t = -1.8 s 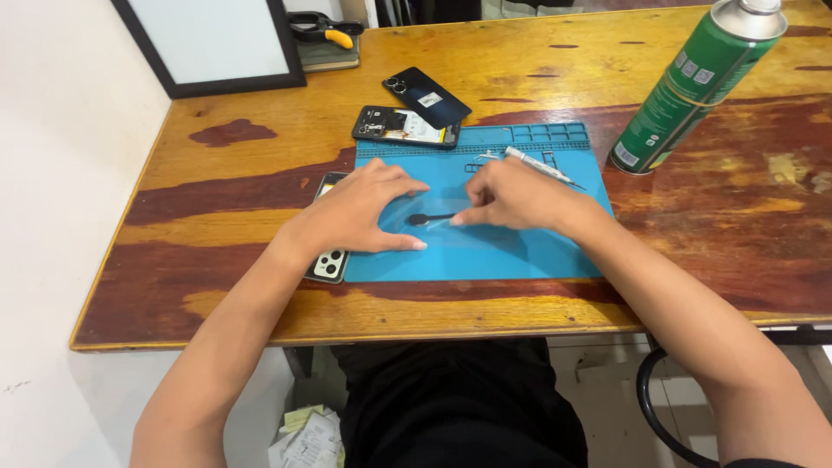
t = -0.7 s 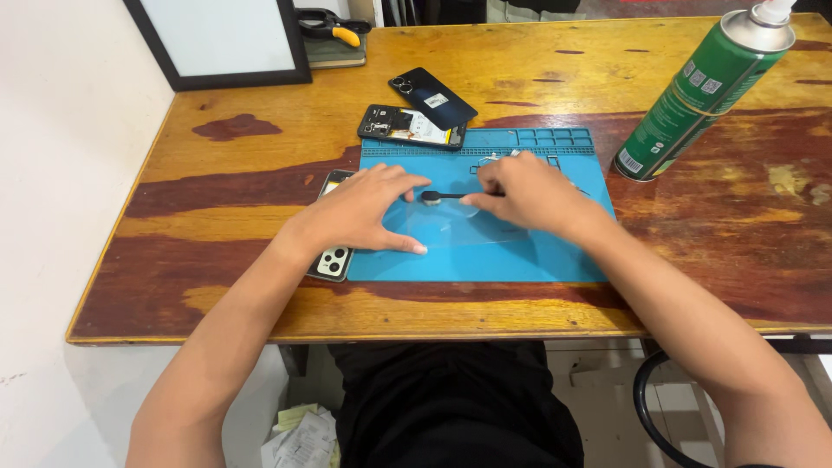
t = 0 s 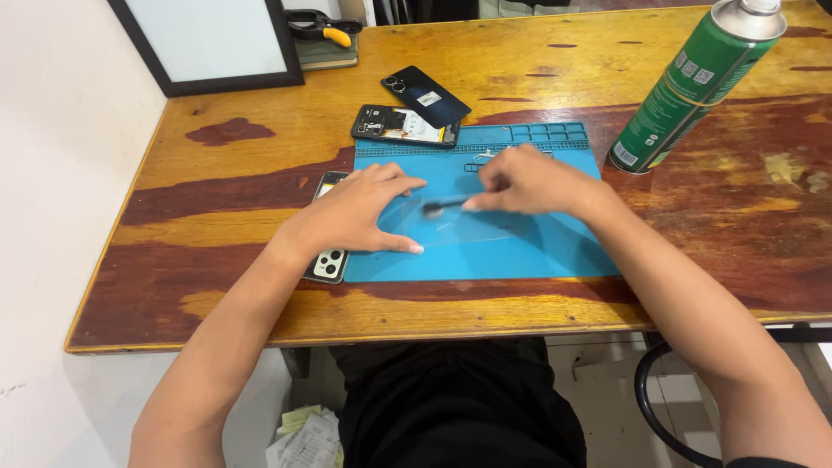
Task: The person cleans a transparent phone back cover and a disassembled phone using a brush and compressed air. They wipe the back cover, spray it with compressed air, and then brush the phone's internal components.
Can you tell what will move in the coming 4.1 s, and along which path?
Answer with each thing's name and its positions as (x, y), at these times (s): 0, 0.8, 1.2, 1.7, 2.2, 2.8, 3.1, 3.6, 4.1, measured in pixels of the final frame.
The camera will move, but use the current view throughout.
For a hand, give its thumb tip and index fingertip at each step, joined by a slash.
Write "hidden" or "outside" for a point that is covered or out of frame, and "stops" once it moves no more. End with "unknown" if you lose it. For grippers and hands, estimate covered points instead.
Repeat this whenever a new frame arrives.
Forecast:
small black brush: (460, 203) (478, 204) (483, 203) (492, 180) (504, 219) (519, 216) (523, 212) (539, 209) (539, 192)
left hand: (416, 257)/(426, 184) (417, 252)/(425, 200) (418, 249)/(424, 201) (429, 249)/(423, 195) (435, 244)/(430, 195) (430, 242)/(428, 195) (429, 244)/(427, 197) (422, 244)/(425, 198) (408, 242)/(412, 198)
right hand: (470, 207)/(508, 203) (489, 207)/(530, 200) (495, 205)/(530, 198) (503, 196)/(539, 191) (516, 216)/(550, 205) (532, 212)/(569, 199) (534, 209)/(573, 198) (549, 210)/(589, 195) (551, 205)/(588, 193)

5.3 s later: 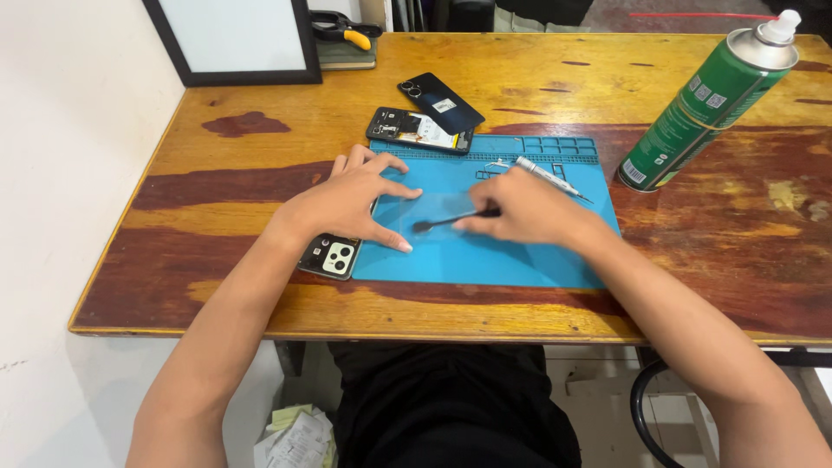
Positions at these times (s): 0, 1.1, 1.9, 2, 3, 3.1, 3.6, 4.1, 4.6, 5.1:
small black brush: (455, 218) (451, 102) (423, 113) (422, 109) (424, 108) (429, 90) (386, 75) (348, 151) (341, 132) (360, 122)
transparent phone back cover: (442, 218) (452, 223) (446, 230) (448, 226) (452, 199) (430, 161) (365, 163) (332, 216) (317, 186) (331, 190)
left hand: (402, 261)/(413, 203) (410, 228)/(409, 197) (413, 260)/(420, 213) (413, 258)/(418, 205) (412, 205)/(395, 184) (391, 170)/(379, 168) (318, 119)/(343, 138) (323, 172)/(328, 165) (314, 149)/(321, 143) (316, 206)/(311, 174)
right hand: (462, 230)/(492, 222) (435, 132)/(465, 124) (428, 151)/(437, 128) (427, 149)/(438, 128) (426, 145)/(439, 119) (425, 129)/(442, 102) (384, 119)/(387, 98) (351, 191)/(349, 161) (342, 163)/(336, 129) (360, 159)/(354, 136)

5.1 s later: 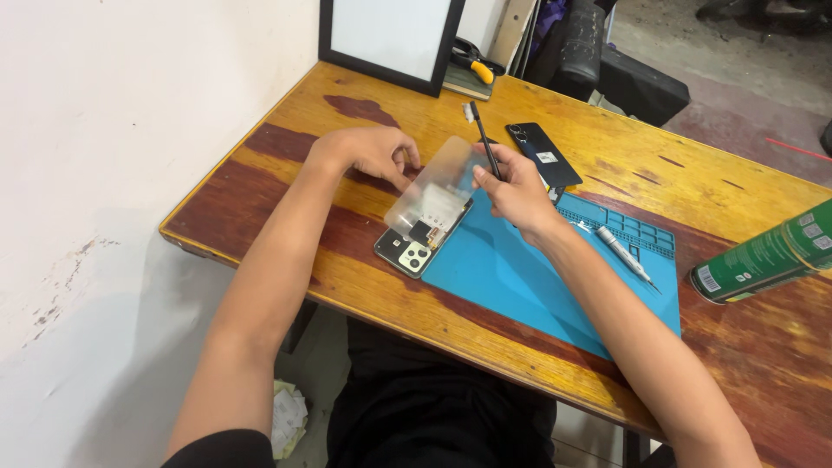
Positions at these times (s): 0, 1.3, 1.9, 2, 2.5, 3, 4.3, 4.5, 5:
small black brush: (485, 139) (464, 169) (460, 175) (460, 176) (459, 178) (458, 178) (407, 229) stops
transparent phone back cover: (432, 189) (418, 223) stops
left hand: (411, 198)/(410, 167) (409, 204)/(406, 166) (414, 199)/(406, 166) (415, 200)/(406, 166) (414, 203)/(415, 175) (414, 206)/(417, 184) (413, 203)/(415, 181) (415, 205)/(418, 183) (411, 204)/(441, 179)
right hand: (473, 171)/(472, 148) (453, 202)/(466, 190) (450, 207)/(461, 193) (450, 207)/(460, 193) (448, 206)/(461, 193) (448, 206)/(461, 191) (406, 287)/(409, 224) (409, 278)/(408, 226) (413, 278)/(413, 227)

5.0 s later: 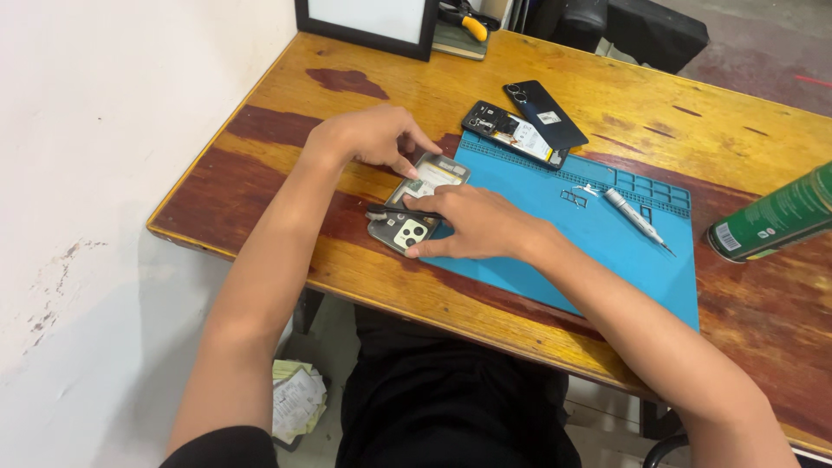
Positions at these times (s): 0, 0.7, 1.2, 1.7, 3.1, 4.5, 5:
small black brush: (406, 212) (475, 134) (559, 105) (631, 78) (617, 197) (554, 110) (572, 119)
transparent phone back cover: (419, 202) (425, 202) (427, 200) (428, 205) (428, 205) (425, 205) (395, 190)
opened phone with white camera block: (419, 204) (419, 204) (419, 204) (419, 204) (419, 204) (424, 205) (394, 190)
dark phone back cover with sticker: (545, 114) (545, 114) (554, 102) (547, 120) (568, 170) (550, 246) (550, 246)
left hand: (409, 180)/(440, 152) (411, 193)/(442, 153) (412, 194)/(441, 147) (494, 98)/(498, 93) (494, 119)/(515, 140) (474, 198)/(433, 141) (442, 172)/(398, 129)
right hand: (412, 259)/(411, 205) (471, 169)/(474, 140) (562, 128)/(572, 122) (612, 118)/(598, 134) (599, 200)/(604, 186) (521, 166)/(568, 135) (535, 185)/(585, 156)

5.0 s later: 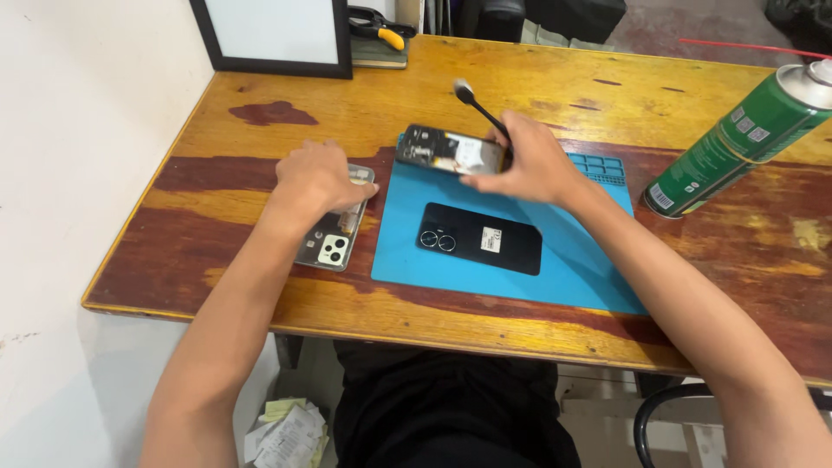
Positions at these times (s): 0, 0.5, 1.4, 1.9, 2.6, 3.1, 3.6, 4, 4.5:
small black brush: (489, 116) (515, 185) (500, 215) (492, 225) (643, 148) (551, 151) (557, 146) (572, 137) (572, 137)
dark phone back cover with sticker: (480, 239) (480, 239) (480, 239) (485, 242) (585, 113) (542, 154) stops
opened black phone with exposed battery: (451, 152) (471, 211) (378, 74) (376, 79) (455, 169) (486, 239) (488, 238) (480, 235) (470, 242)
left hand: (380, 190)/(331, 157) (445, 244)/(450, 178) (346, 100)/(408, 105) (327, 84)/(413, 108) (441, 216)/(443, 164) (468, 274)/(476, 210) (471, 271)/(471, 214) (464, 271)/(463, 211) (448, 274)/(454, 214)
right hand: (469, 185)/(509, 148) (484, 251)/(505, 186) (494, 276)/(518, 227) (496, 270)/(504, 228) (606, 149)/(622, 154) (538, 178)/(564, 167) (572, 150)/(574, 147) (565, 190)/(585, 185) (568, 207)/(558, 175)

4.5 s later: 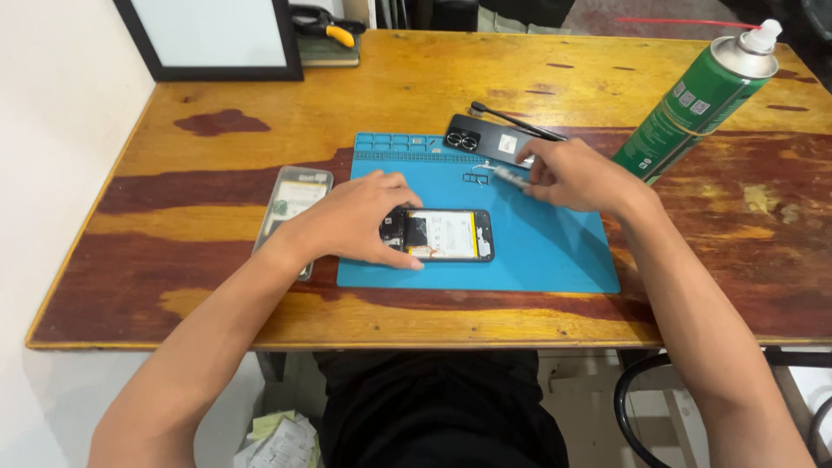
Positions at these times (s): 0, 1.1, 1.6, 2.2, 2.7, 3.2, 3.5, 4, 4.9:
silver precision screwdriver: (523, 182) (482, 164) (481, 166) (488, 166) (488, 166) stops
left hand: (415, 270)/(417, 208) (415, 271)/(416, 212) (415, 271)/(416, 210) (413, 268)/(415, 209) (413, 269)/(414, 211) (414, 270)/(415, 210) (413, 269)/(414, 209) (413, 270)/(415, 208) (436, 264)/(435, 202)
right hand: (530, 192)/(519, 161) (481, 182)/(479, 134) (476, 180)/(483, 132) (473, 178)/(496, 147) (479, 185)/(497, 144) (478, 180)/(502, 141) (475, 180)/(502, 142) (483, 171)/(506, 128) (484, 178)/(501, 132)

